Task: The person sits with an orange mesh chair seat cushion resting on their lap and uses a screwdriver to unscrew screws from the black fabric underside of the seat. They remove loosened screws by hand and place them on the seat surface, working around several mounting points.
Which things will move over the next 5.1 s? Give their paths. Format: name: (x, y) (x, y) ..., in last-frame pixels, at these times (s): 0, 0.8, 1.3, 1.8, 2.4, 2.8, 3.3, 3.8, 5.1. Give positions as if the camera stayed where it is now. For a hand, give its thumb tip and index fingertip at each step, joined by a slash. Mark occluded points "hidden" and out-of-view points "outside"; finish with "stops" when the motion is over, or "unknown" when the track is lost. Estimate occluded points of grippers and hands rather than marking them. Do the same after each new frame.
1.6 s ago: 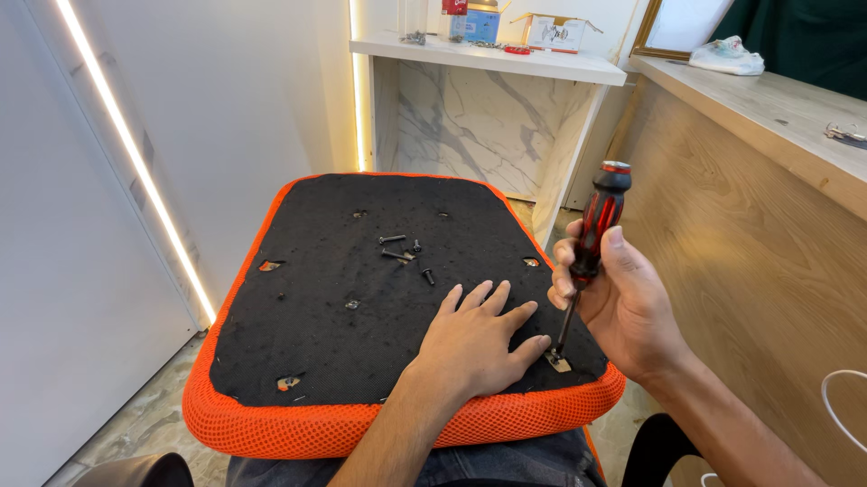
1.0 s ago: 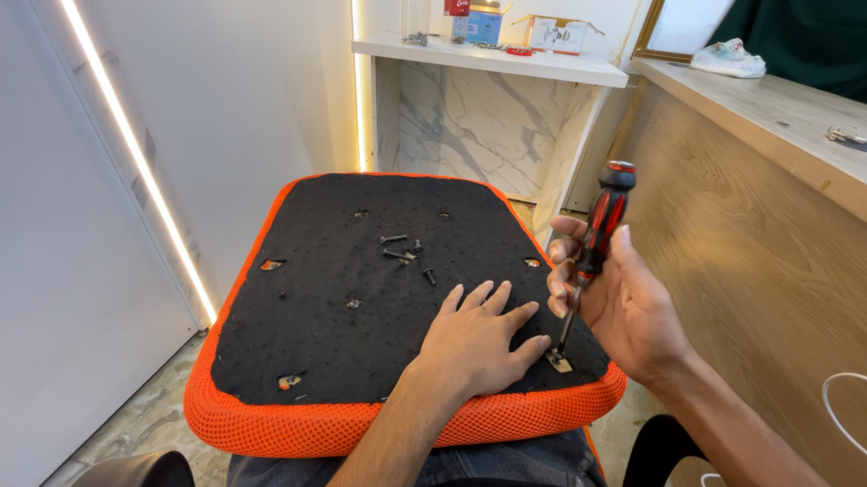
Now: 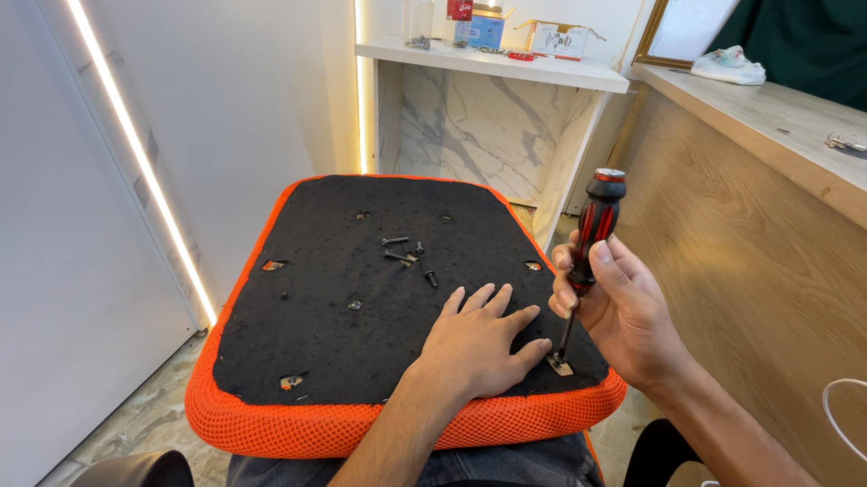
red and black screwdriver: (588, 253) (587, 253) (586, 252) (589, 250) (589, 251) (584, 252) (595, 255) (605, 256) (580, 257)
right hand: (604, 241)/(567, 240) (605, 239)/(567, 248) (611, 239)/(554, 239) (575, 289)/(552, 224) (614, 238)/(565, 243) (613, 237)/(561, 247) (595, 243)/(570, 245) (599, 241)/(581, 242) (585, 249)/(560, 254)

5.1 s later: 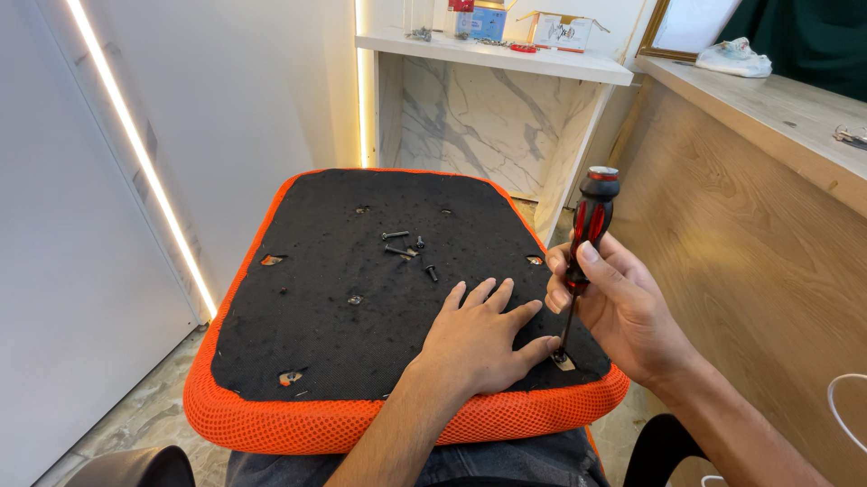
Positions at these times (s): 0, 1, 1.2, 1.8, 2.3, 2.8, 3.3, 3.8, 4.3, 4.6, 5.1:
right hand: (589, 242)/(562, 248) (614, 239)/(561, 245) (594, 241)/(563, 242) (621, 238)/(563, 242) (595, 247)/(560, 245) (618, 230)/(558, 243) (603, 243)/(555, 250) (587, 244)/(561, 245) (613, 234)/(539, 246) (582, 235)/(555, 234) (615, 232)/(557, 243)

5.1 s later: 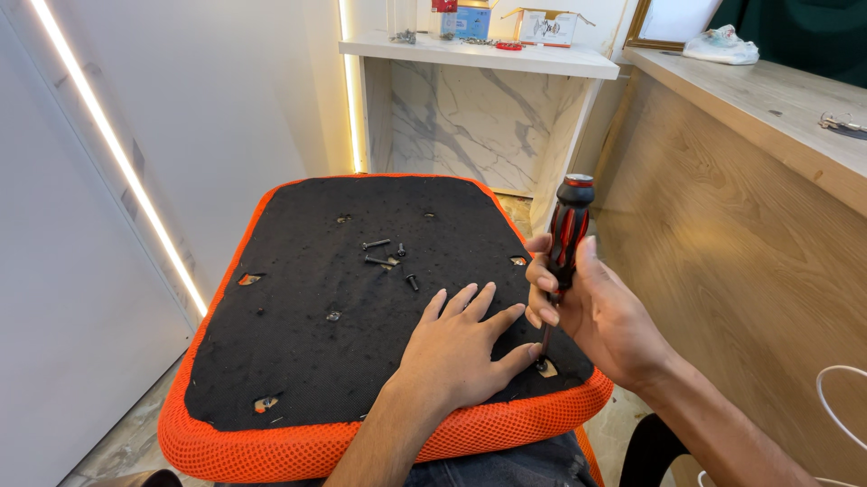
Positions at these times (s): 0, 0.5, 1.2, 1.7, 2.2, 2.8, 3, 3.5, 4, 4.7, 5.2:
right hand: (592, 238)/(536, 251) (578, 253)/(534, 252) (582, 253)/(534, 260) (593, 244)/(549, 244) (581, 235)/(542, 245) (579, 257)/(536, 255) (561, 252)/(536, 250) (585, 238)/(537, 247) (589, 238)/(544, 245) (556, 255)/(540, 245) (548, 254)/(537, 246)

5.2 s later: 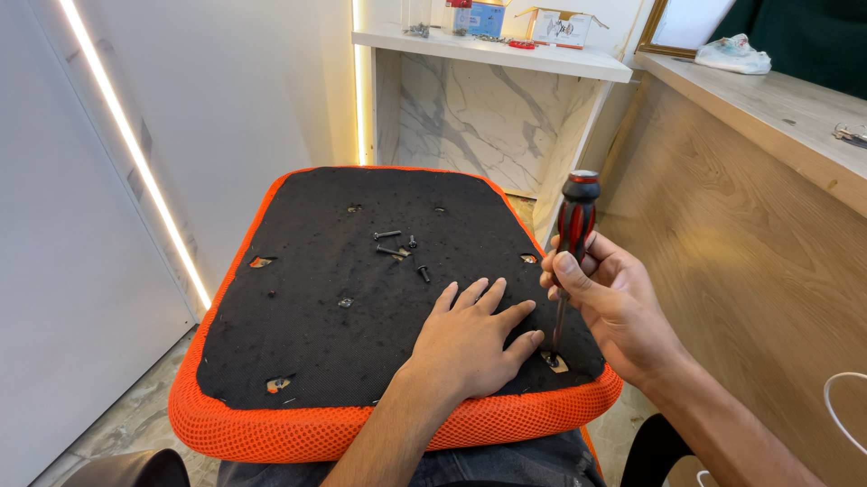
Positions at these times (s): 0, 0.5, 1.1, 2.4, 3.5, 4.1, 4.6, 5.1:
red and black screwdriver: (570, 250) (577, 254) (573, 251) (616, 267) (505, 256) (500, 256) stops
short black screw: (424, 273) (424, 273) (424, 273) (424, 273) (422, 284) (286, 326) (261, 334) (279, 352)
left hand: (538, 339)/(527, 305) (539, 341)/(528, 305) (537, 341)/(528, 308) (517, 324)/(509, 276) (416, 295)/(422, 285) (308, 341)/(315, 317) (270, 344)/(274, 324) (298, 364)/(303, 354)
right hand: (561, 253)/(549, 245) (571, 252)/(553, 246) (604, 242)/(544, 251) (636, 226)/(608, 246) (500, 226)/(485, 246) (495, 228)/(478, 248) (491, 231)/(476, 252) (487, 232)/(472, 253)

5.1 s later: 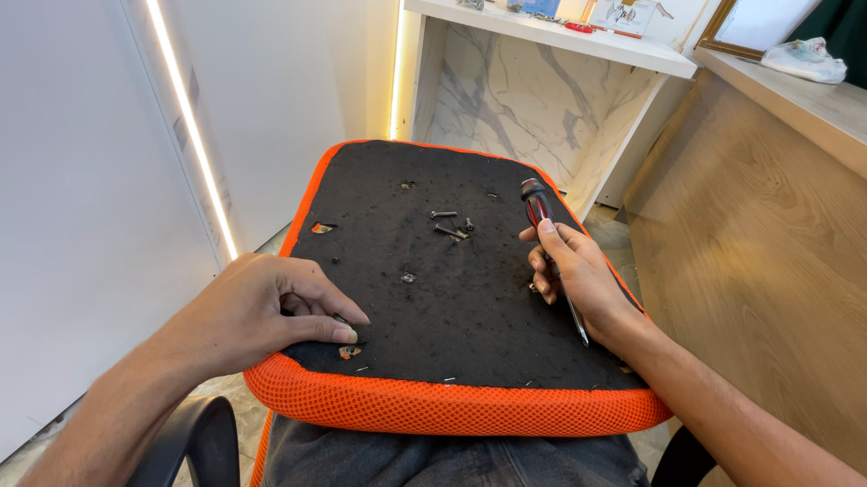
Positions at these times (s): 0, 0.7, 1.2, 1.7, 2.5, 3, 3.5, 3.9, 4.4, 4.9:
red and black screwdriver: (550, 249) (446, 205) (390, 223) (384, 214) (387, 191) (415, 191) (430, 203) (451, 207) (428, 217) (544, 187)
short black screw: (341, 323) (356, 335) (360, 346) (360, 344) (375, 345) (384, 325) (381, 339) (376, 335) (386, 331) (385, 318)
left hand: (352, 336)/(354, 327) (365, 353)/(359, 330) (364, 356)/(357, 328) (368, 356)/(354, 335) (381, 357)/(369, 348) (396, 334)/(390, 318) (390, 345)/(389, 323) (392, 341)/(381, 319) (397, 339)/(384, 315) (397, 318)/(393, 308)
right hand: (547, 222)/(525, 241) (454, 203)/(430, 183) (394, 219)/(368, 184) (384, 215)/(359, 185) (388, 200)/(366, 174) (426, 183)/(399, 170) (434, 195)/(416, 185) (461, 195)/(441, 180) (428, 210)/(409, 190) (517, 166)/(510, 179)

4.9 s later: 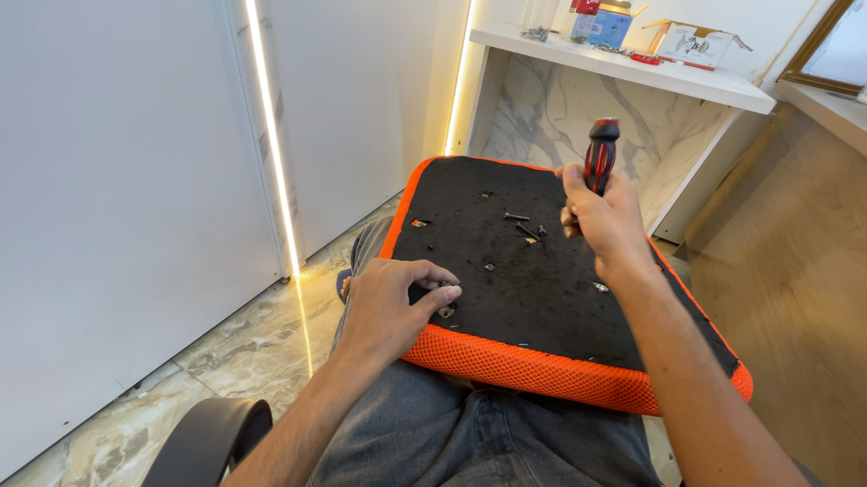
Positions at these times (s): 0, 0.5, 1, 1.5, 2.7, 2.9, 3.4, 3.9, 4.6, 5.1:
red and black screwdriver: (593, 189) (670, 275) (670, 294) (587, 189) (473, 212) (469, 206) (472, 206) (504, 196) (485, 205) (480, 204)
orange mesh seat cushion with black underside: (534, 272) (529, 273) (507, 290) (515, 288) stops
short black screw: (447, 285) (436, 290) (425, 295) (412, 301) (411, 305) (416, 303) (413, 308) (415, 303) (415, 312) (416, 314)
left hand: (454, 291)/(450, 284) (426, 255)/(420, 265) (396, 278)/(385, 289) (418, 314)/(421, 297) (421, 312)/(409, 295) (426, 314)/(417, 294) (422, 320)/(415, 304) (420, 313)/(417, 300) (416, 327)/(412, 313) (412, 328)/(410, 314)
right hand: (570, 169)/(562, 181) (636, 260)/(641, 265) (635, 291)/(634, 268) (572, 162)/(560, 184) (492, 192)/(467, 186) (472, 192)/(457, 193) (463, 202)/(470, 170) (498, 192)/(512, 158) (486, 199)/(484, 156) (470, 206)/(479, 161)

